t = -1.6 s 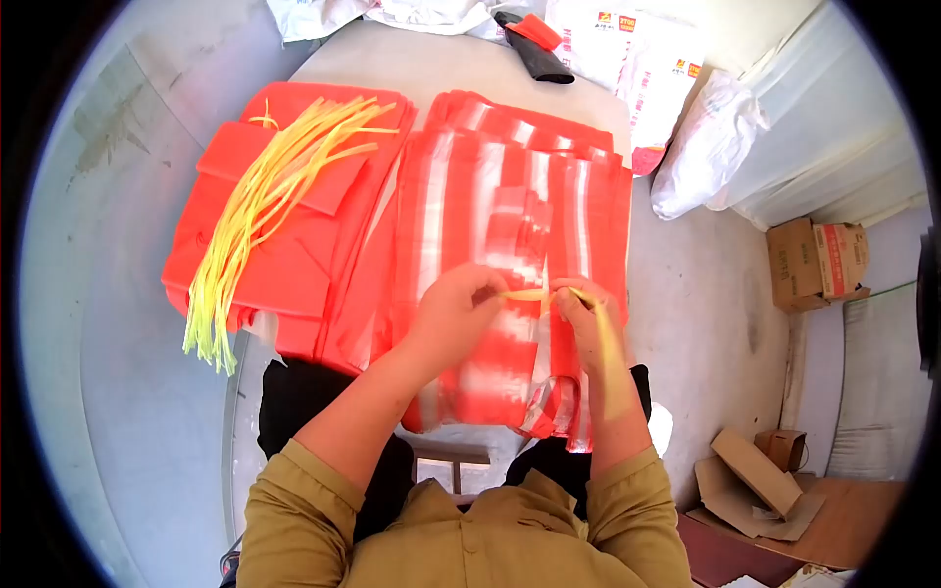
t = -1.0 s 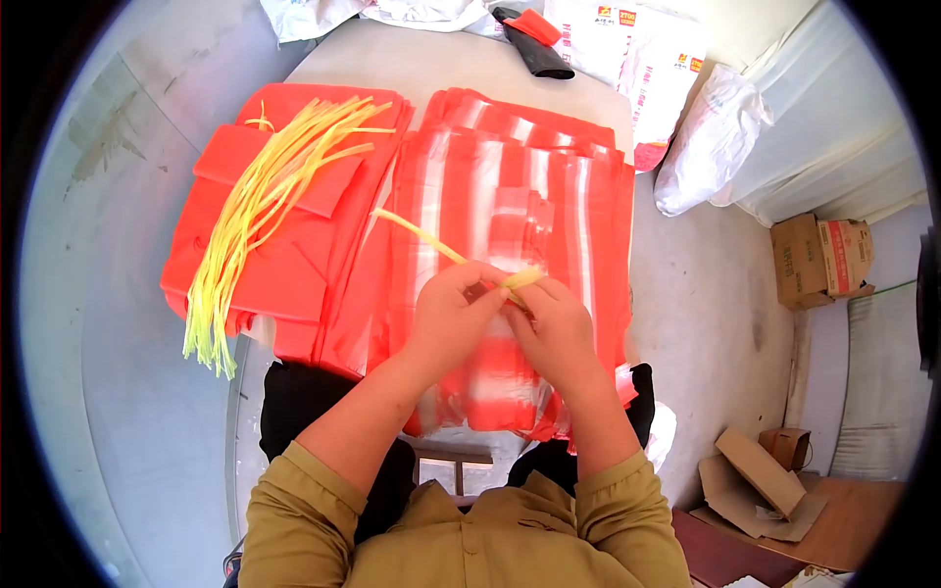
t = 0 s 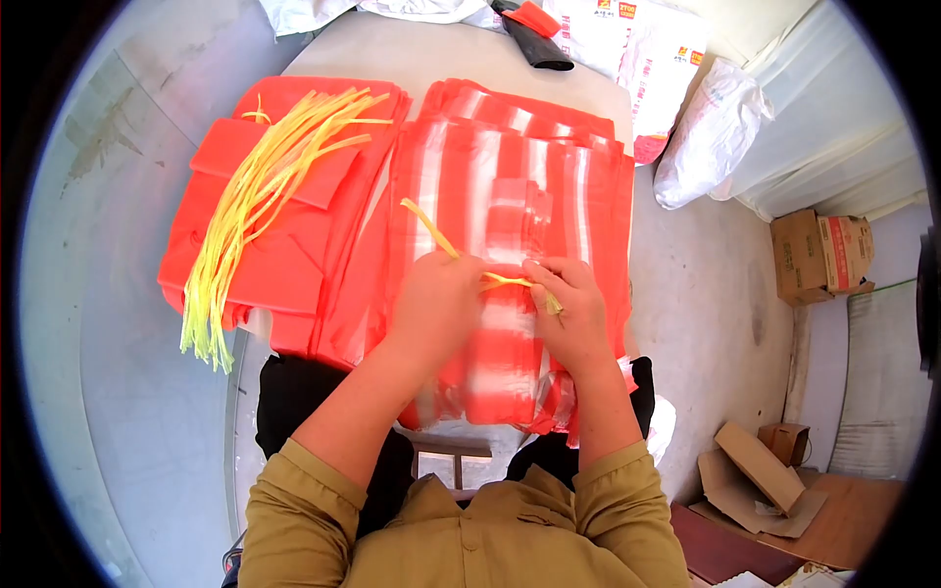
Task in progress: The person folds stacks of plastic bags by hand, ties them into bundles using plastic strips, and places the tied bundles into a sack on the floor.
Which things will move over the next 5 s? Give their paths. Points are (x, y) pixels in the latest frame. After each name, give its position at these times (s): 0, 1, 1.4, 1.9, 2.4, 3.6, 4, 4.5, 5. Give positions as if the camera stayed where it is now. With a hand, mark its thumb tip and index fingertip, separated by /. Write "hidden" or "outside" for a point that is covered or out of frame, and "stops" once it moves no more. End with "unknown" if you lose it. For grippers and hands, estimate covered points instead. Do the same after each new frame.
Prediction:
folded red-and-white striped bag bundle: (510, 301) (512, 302) (513, 297) (511, 310) (510, 315) (513, 317) (515, 318) (481, 329) (565, 328)
yellow plastic tie strip: (497, 279) (491, 289) (521, 288) (546, 294) (517, 283) (511, 314) (513, 315) (486, 324) (572, 318)
left hand: (478, 276)/(481, 270) (481, 287)/(466, 290) (524, 319)/(540, 280) (502, 304)/(494, 298) (506, 312)/(498, 307) (486, 290)/(480, 288) (498, 336)/(491, 314) (486, 329)/(479, 296) (534, 375)/(522, 338)
right hand: (533, 289)/(530, 265) (515, 291)/(518, 304) (508, 304)/(510, 295) (513, 304)/(515, 305) (514, 304)/(512, 286) (533, 342)/(536, 323) (540, 329)/(557, 291) (515, 332)/(528, 294) (605, 318)/(630, 278)

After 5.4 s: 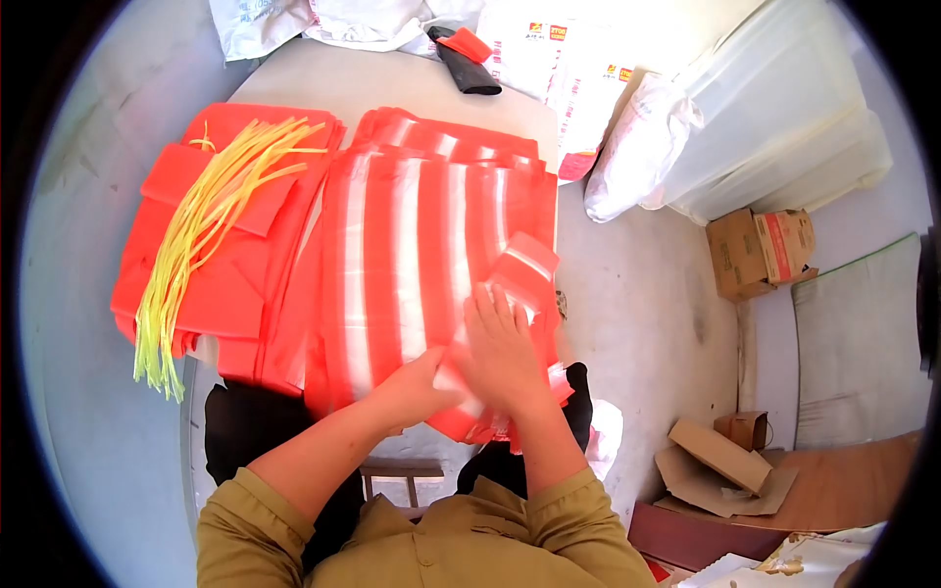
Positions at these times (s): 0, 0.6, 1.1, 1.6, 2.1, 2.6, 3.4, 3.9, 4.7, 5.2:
folded red-and-white striped bag bundle: (503, 320) (487, 331) (492, 330) (503, 351) (649, 415) (568, 466) (576, 452) (580, 452) (612, 442) hidden
yellow plastic tie strip: hidden hidden hidden (509, 333) (651, 401) (565, 469) (567, 467) hidden hidden hidden
left hand: (464, 398)/(451, 360) (453, 388)/(455, 357) (452, 387)/(452, 356) (475, 404)/(467, 359) (441, 354)/(442, 300) (426, 348)/(436, 296) (434, 346)/(440, 297) (431, 347)/(440, 296) (356, 311)/(341, 256) (346, 275)/(331, 227)
right hand: (456, 348)/(475, 299) (476, 290)/(489, 246) (482, 343)/(477, 302) (526, 381)/(544, 346) (642, 444)/(664, 402) (555, 485)/(560, 471) (533, 494)/(543, 469) (566, 457)/(580, 447) (562, 401)/(569, 388) (565, 397)/(569, 383)

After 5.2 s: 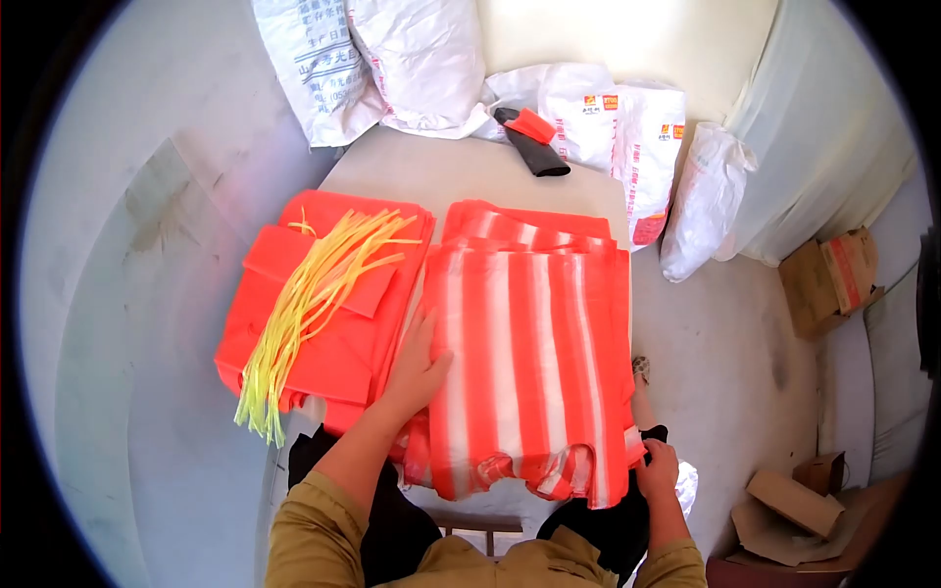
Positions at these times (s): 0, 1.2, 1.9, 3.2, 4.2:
left hand: (446, 354)/(432, 313) (459, 332)/(434, 289) (452, 350)/(413, 311) (445, 345)/(418, 322) (440, 346)/(414, 327)
right hand: (639, 457)/(644, 444) (648, 452)/(654, 442) (656, 455)/(661, 448) stops

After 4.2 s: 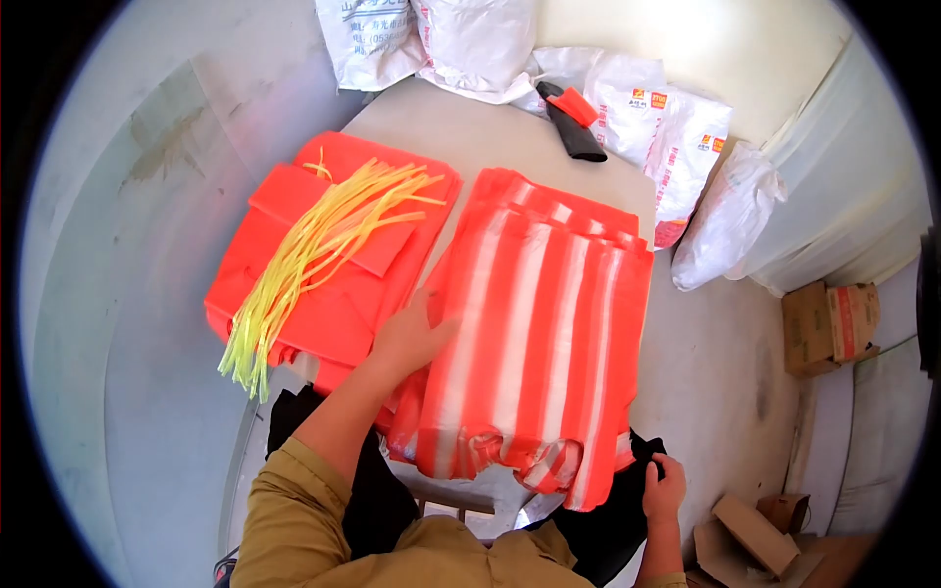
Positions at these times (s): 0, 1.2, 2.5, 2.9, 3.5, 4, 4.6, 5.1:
left hand: (454, 320)/(426, 293) (425, 395)/(411, 338) (430, 468)/(453, 448) (443, 464)/(466, 451) (473, 420)/(492, 408) (472, 412)/(481, 395) (475, 409)/(476, 394) (486, 423)/(496, 412)
right hand: (651, 467)/(656, 459) (659, 464)/(661, 459) (659, 463)/(662, 458) (578, 488)/(587, 471) (512, 436)/(513, 415) (537, 413)/(540, 386) (552, 451)/(543, 436) (553, 449)/(547, 439)

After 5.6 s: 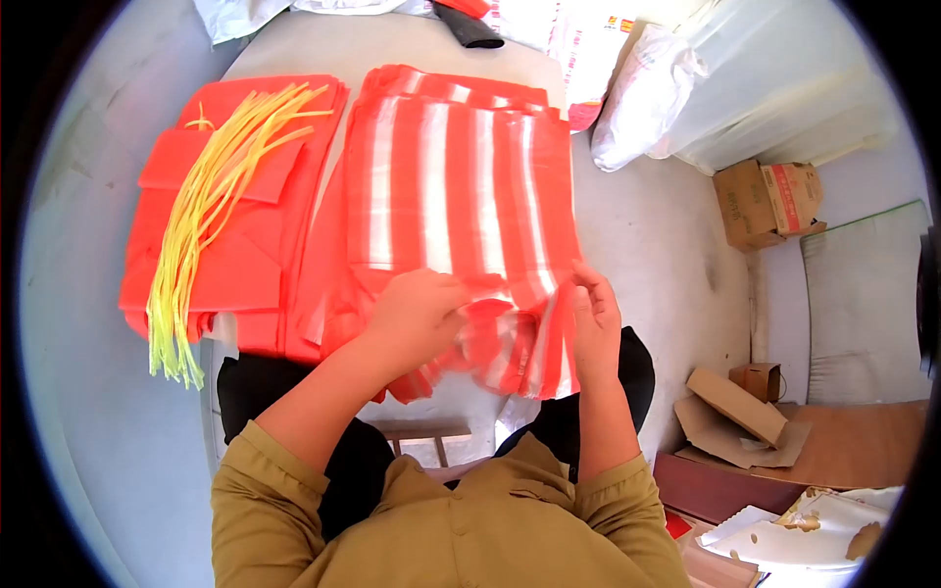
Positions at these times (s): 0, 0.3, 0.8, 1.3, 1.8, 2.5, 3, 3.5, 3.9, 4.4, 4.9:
stack of red-and-white striped plastic bags: (456, 232) (463, 231) (464, 229) (462, 232) (456, 220) (456, 221) (461, 220) (462, 217) (457, 218) (450, 225) (435, 231)
left hand: (453, 315)/(463, 304) (450, 312)/(465, 300) (454, 313)/(467, 304) (446, 331)/(465, 322) (461, 334)/(467, 327) (458, 340)/(470, 333) (468, 322)/(457, 320) (460, 309)/(456, 291) (433, 310)/(448, 286) (382, 297)/(386, 284) (360, 292)/(348, 293)
right hand: (573, 288)/(570, 268) (589, 283)/(583, 264) (569, 307)/(582, 272) (567, 322)/(559, 304) (509, 290)/(497, 276) (481, 292)/(482, 269) (521, 303)/(517, 283) (500, 323)/(486, 301) (502, 310)/(481, 287) (512, 303)/(494, 287) (484, 251)/(488, 255)

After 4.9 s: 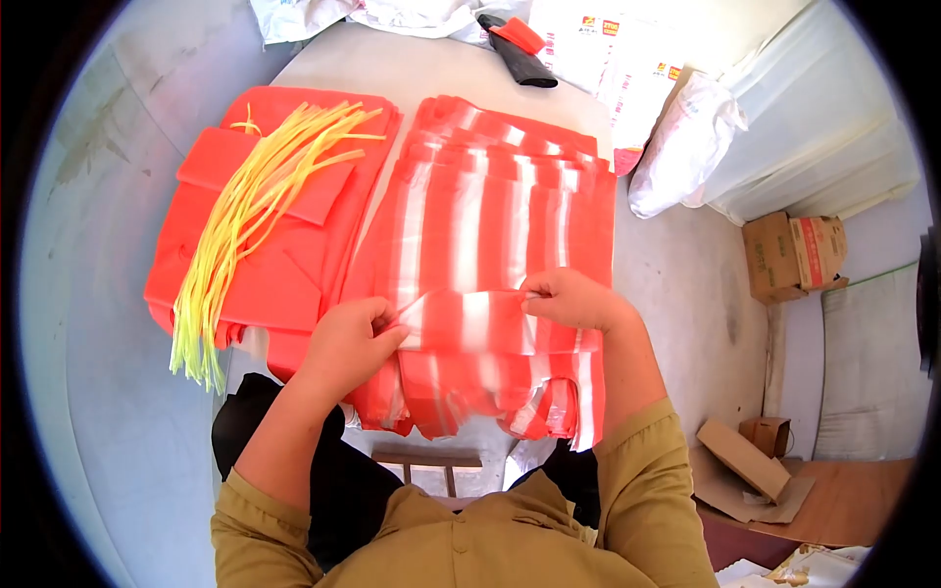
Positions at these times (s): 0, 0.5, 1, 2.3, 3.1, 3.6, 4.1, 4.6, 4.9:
stack of red-and-white striped plastic bags: (482, 279) (488, 283) (490, 285) (494, 308) (498, 308) (493, 301) (493, 312) (486, 303) (487, 301)
left hand: (402, 331)/(389, 330) (397, 319)/(384, 317) (379, 344)/(396, 322) (394, 300)/(382, 269) (405, 351)/(433, 303) (390, 334)/(425, 297) (394, 290)/(377, 253) (454, 332)/(469, 297) (453, 322)/(463, 297)
right hand: (527, 304)/(530, 307) (579, 333)/(585, 305) (581, 352)/(571, 331) (588, 301)/(589, 305) (570, 361)/(565, 329) (575, 347)/(555, 311) (591, 304)/(590, 280) (505, 340)/(498, 297) (499, 323)/(485, 293)

